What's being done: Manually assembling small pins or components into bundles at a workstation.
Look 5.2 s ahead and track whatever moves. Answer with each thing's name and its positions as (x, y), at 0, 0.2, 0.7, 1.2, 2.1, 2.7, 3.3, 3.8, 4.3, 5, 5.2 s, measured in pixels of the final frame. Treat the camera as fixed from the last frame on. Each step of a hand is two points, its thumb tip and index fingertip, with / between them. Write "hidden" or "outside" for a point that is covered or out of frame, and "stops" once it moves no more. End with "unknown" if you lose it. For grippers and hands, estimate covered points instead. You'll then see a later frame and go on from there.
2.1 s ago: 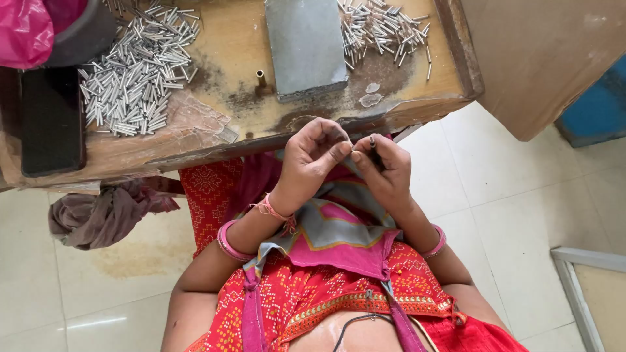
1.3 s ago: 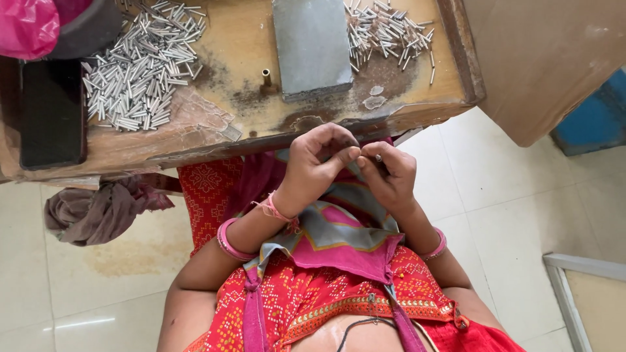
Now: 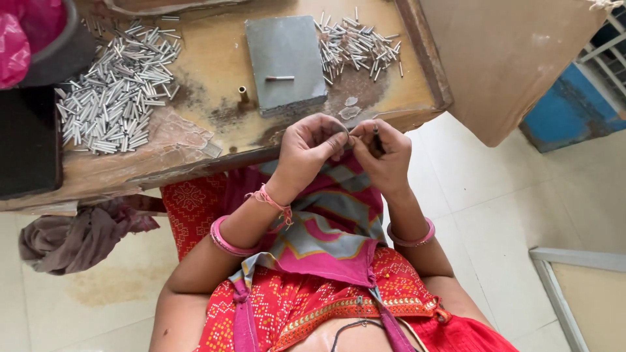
thin dark hand tool: (377, 143) (370, 150) (365, 164) (351, 157) (366, 165) (365, 165) (356, 86) (366, 85) (376, 112) (357, 139) (368, 147)
metal pin with brown tip: (349, 136) (346, 138) (335, 138) (338, 146) (340, 156) (343, 154) (309, 100) (275, 79) stops
metal pin with brown tip: hidden hidden hidden hidden hidden hidden hidden (347, 106) (343, 108) (336, 125) (346, 136)
left hand: (345, 135)/(343, 130) (341, 137)/(339, 136) (326, 130)/(327, 127) (332, 141)/(332, 139) (334, 148)/(333, 146) (339, 153)/(335, 150) (305, 102)/(302, 98) (325, 134)/(326, 119) (339, 98)/(338, 101) (333, 117)/(328, 113) (341, 134)/(338, 129)
right hand: (354, 138)/(356, 136) (349, 143)/(353, 136) (352, 150)/(344, 131) (347, 155)/(345, 128) (347, 160)/(350, 161) (346, 159)/(348, 160) (345, 75)/(349, 76) (356, 93)/(361, 87) (348, 112)/(350, 103) (348, 132)/(345, 107) (348, 142)/(347, 135)

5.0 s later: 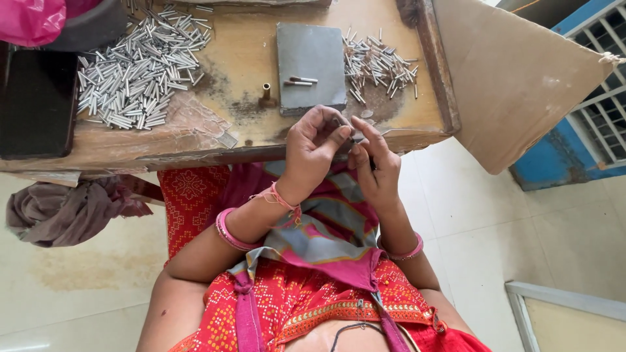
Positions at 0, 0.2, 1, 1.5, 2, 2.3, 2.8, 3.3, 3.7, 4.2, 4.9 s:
thin dark hand tool: (366, 152) (374, 160) (373, 174) (373, 169) (370, 112) (388, 100) (375, 114) (369, 150) (381, 164) (378, 161) (366, 173)
metal pin with brown tip: (350, 135) (358, 147) (354, 160) (355, 155) (319, 111) (298, 85) stops
metal pin with brown tip: hidden hidden hidden hidden (353, 106) (363, 96) (363, 98) (348, 124) (360, 153) (362, 145) (349, 155)
left hand: (346, 128)/(342, 123) (352, 144)/(351, 140) (352, 153)/(352, 150) (354, 155)/(349, 145) (310, 86)/(312, 78) (359, 101)/(357, 86) (358, 78)/(355, 81) (342, 116)/(338, 113) (356, 149)/(356, 143) (356, 144)/(355, 137) (346, 144)/(344, 142)
right hand: (358, 144)/(358, 120) (356, 153)/(355, 146) (356, 166)/(357, 165) (357, 158)/(359, 159) (359, 109)/(366, 104) (369, 100)/(373, 98) (374, 113)/(370, 95) (363, 143)/(357, 122) (362, 156)/(367, 156) (363, 150)/(367, 149) (348, 162)/(353, 160)

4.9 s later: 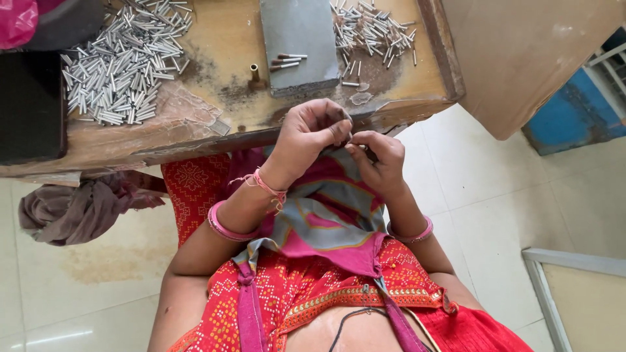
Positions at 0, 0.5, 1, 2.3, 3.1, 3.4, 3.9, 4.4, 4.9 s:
thin dark hand tool: (370, 154) (372, 154) (373, 154) (375, 84) (369, 107) (366, 113) (370, 133) (384, 147) (379, 143)
metal pin with brown tip: hidden hidden hidden (358, 80) (351, 85) (351, 96) (351, 113) (363, 131) (362, 130)
left hand: (345, 125)/(344, 123) (351, 126)/(346, 128) (349, 130)/(348, 126) (323, 69)/(325, 61) (346, 71)/(341, 73) (346, 86)/(343, 86) (346, 102)/(343, 102) (358, 123)/(356, 123) (358, 127)/(359, 120)
right hand: (350, 143)/(354, 140) (355, 142)/(357, 141) (353, 145)/(354, 143) (364, 81)/(369, 74) (361, 97)/(355, 78) (359, 106)/(355, 80) (359, 124)/(354, 100) (367, 132)/(372, 132) (367, 131)/(367, 131)

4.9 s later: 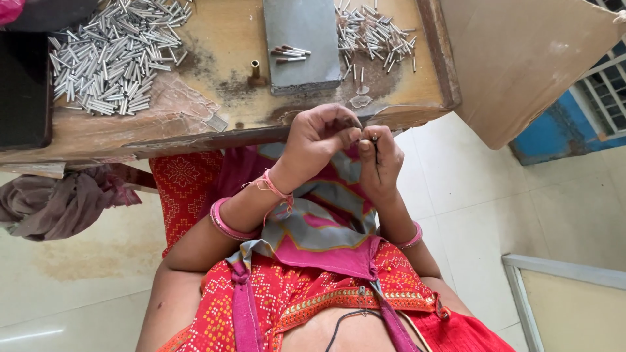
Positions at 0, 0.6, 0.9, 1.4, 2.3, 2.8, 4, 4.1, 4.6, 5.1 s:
thin dark hand tool: (376, 150) (375, 158) (392, 103) (390, 86) (368, 125) (380, 144) (366, 80) (372, 77) (388, 110) (364, 115)
metal pin with brown tip: (360, 136) (357, 141) (333, 100) (295, 64) (295, 64) (295, 64) hidden hidden hidden hidden
metal pin with brown tip: hidden hidden hidden (360, 72) (354, 110) (360, 126) (304, 62) hidden hidden hidden
metal pin with brown tip: hidden hidden hidden hidden hidden hidden hidden (363, 73) (362, 97) (353, 100)
left hand: (357, 133)/(358, 126) (357, 137)/(351, 128) (326, 103)/(327, 96) (361, 86)/(354, 64) (351, 103)/(348, 102) (354, 122)/(355, 116) (302, 65)/(302, 54) (298, 60)/(299, 47) (357, 83)/(354, 85) (351, 90)/(348, 91)
right hand: (365, 138)/(364, 137) (358, 143)/(361, 144) (382, 86)/(379, 96) (369, 80)/(372, 82) (361, 115)/(360, 85) (362, 133)/(366, 136) (358, 75)/(368, 69) (365, 76)/(373, 71) (365, 100)/(370, 96) (364, 109)/(361, 82)

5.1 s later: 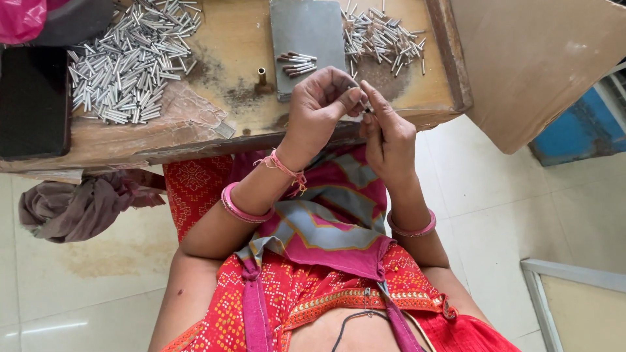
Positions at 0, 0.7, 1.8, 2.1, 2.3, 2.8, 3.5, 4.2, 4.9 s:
thin dark hand tool: (372, 115) (387, 148) (383, 152) (380, 150) (377, 157) (373, 142) (378, 92) (364, 126) (366, 136)
metal pin with brown tip: (361, 101) (364, 133) (363, 137) (363, 135) (358, 140) (356, 128) hidden hidden hidden
metal pin with brown tip: hidden hidden hidden hidden hidden hidden (358, 87) (356, 104) (355, 119)
left hand: (358, 91)/(355, 92) (361, 135)/(366, 128) (360, 130)/(356, 125) (361, 136)/(361, 126) (352, 129)/(352, 125) (352, 128)/(348, 121) (342, 88)/(342, 72) (347, 94)/(346, 90) (350, 113)/(351, 110)
right hand: (371, 110)/(368, 83) (367, 138)/(371, 137) (365, 140)/(370, 140) (367, 138)/(368, 138) (357, 145)/(360, 143) (360, 129)/(359, 129) (361, 91)/(367, 87) (363, 117)/(358, 94) (359, 127)/(363, 93)

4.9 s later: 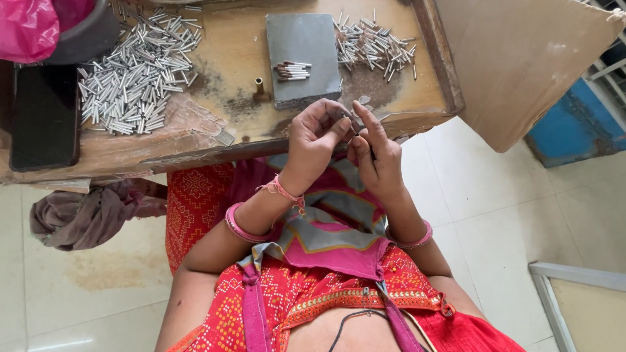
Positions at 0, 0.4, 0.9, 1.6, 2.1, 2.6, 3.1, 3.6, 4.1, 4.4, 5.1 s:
thin dark hand tool: (364, 143) (371, 148) (382, 154) (381, 158) (383, 139) (384, 123) (357, 133) (360, 140) (362, 149) (374, 154) (375, 157)
metal pin with brown tip: (352, 127) (348, 119) (360, 138) (360, 142) (323, 90) (298, 84) stops
metal pin with brown tip: (415, 71) (415, 71) (415, 71) (415, 71) (415, 71) (382, 94) (348, 117) (348, 124) (350, 135) (357, 141) (359, 144)
left hand: (348, 121)/(348, 119) (343, 120)/(345, 116) (352, 130)/(351, 128) (358, 138)/(354, 135) (318, 92)/(315, 86) (360, 135)/(363, 126) (339, 108)/(339, 105) (340, 115)/(340, 114) (346, 128)/(346, 126) (351, 137)/(349, 133) (353, 143)/(354, 136)
right hand: (357, 135)/(360, 102) (359, 141)/(359, 117) (362, 142)/(367, 144) (364, 145)/(368, 145) (416, 72)/(431, 63) (367, 123)/(373, 117) (358, 131)/(351, 109) (358, 137)/(355, 109) (355, 143)/(355, 111) (354, 148)/(354, 137) (360, 146)/(360, 146)

